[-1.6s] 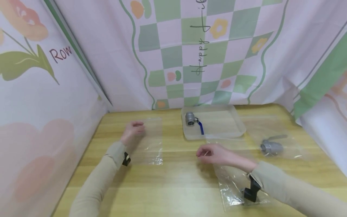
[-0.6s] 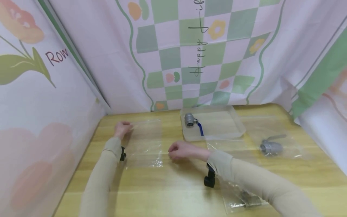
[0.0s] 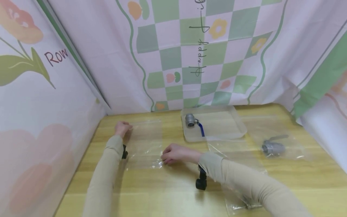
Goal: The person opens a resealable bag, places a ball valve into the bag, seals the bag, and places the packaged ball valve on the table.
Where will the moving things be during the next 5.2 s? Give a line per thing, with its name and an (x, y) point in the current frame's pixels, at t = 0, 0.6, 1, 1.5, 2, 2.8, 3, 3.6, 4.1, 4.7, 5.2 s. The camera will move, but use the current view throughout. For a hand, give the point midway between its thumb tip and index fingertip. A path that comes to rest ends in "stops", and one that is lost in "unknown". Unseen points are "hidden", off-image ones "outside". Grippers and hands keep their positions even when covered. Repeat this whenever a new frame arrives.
clear resealable plastic bag: (145, 143) (144, 144) (144, 142) (144, 143) (150, 144) (163, 145) (167, 149) (177, 154) (181, 160) (190, 169) (188, 167)
left hand: (137, 125) (140, 125) (140, 128) (139, 127) (144, 120) (151, 120) (155, 122) (164, 127) (169, 131) (180, 140) (179, 138)
right hand: (169, 157) (167, 157) (168, 156) (167, 156) (177, 158) (193, 161) (195, 161) (203, 152) (204, 142) (204, 139) (204, 138)

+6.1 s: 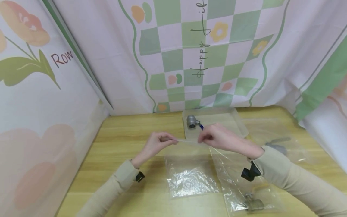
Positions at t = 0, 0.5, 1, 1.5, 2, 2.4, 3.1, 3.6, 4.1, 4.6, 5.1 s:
right hand: (208, 142) (209, 144) (210, 143) (208, 147) (207, 144) (205, 147) (205, 145) (202, 148) (205, 146) (207, 142) (208, 142)

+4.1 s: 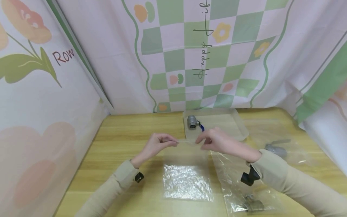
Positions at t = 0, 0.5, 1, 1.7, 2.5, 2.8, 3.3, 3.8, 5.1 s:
left hand: (184, 143) (182, 143) (184, 142) (193, 142) (194, 143) (197, 145) (196, 146) (194, 145) (190, 144)
right hand: (206, 146) (208, 142) (209, 142) (207, 142) (207, 142) (206, 143) (206, 143) (207, 143) (211, 140)

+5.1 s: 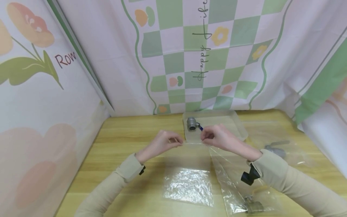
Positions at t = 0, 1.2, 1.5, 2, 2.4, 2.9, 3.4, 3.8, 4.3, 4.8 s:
left hand: (190, 145) (187, 146) (185, 144) (183, 147) (182, 147) (183, 148) (185, 147) stops
right hand: (210, 141) (213, 140) (213, 140) (215, 139) (215, 138) (215, 138) (213, 141) (213, 140) (211, 140) (213, 127)

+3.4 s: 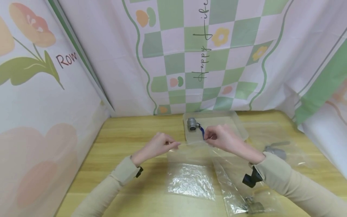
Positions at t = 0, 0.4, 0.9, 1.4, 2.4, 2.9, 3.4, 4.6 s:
right hand: (214, 141) (213, 141) (212, 140) (213, 128) (210, 122) (208, 125) (206, 127) (204, 126)

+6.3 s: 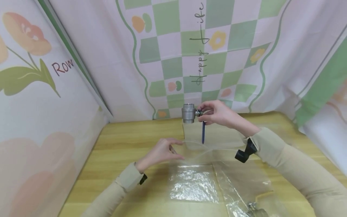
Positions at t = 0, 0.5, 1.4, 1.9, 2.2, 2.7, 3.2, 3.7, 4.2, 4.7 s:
steel ball valve with blue handle: (191, 115) (191, 123) (190, 142) (189, 147) (188, 150) (188, 151) (188, 153) stops
right hand: (205, 115) (205, 124) (204, 141) (203, 143) (202, 145) (202, 146) (200, 150) stops

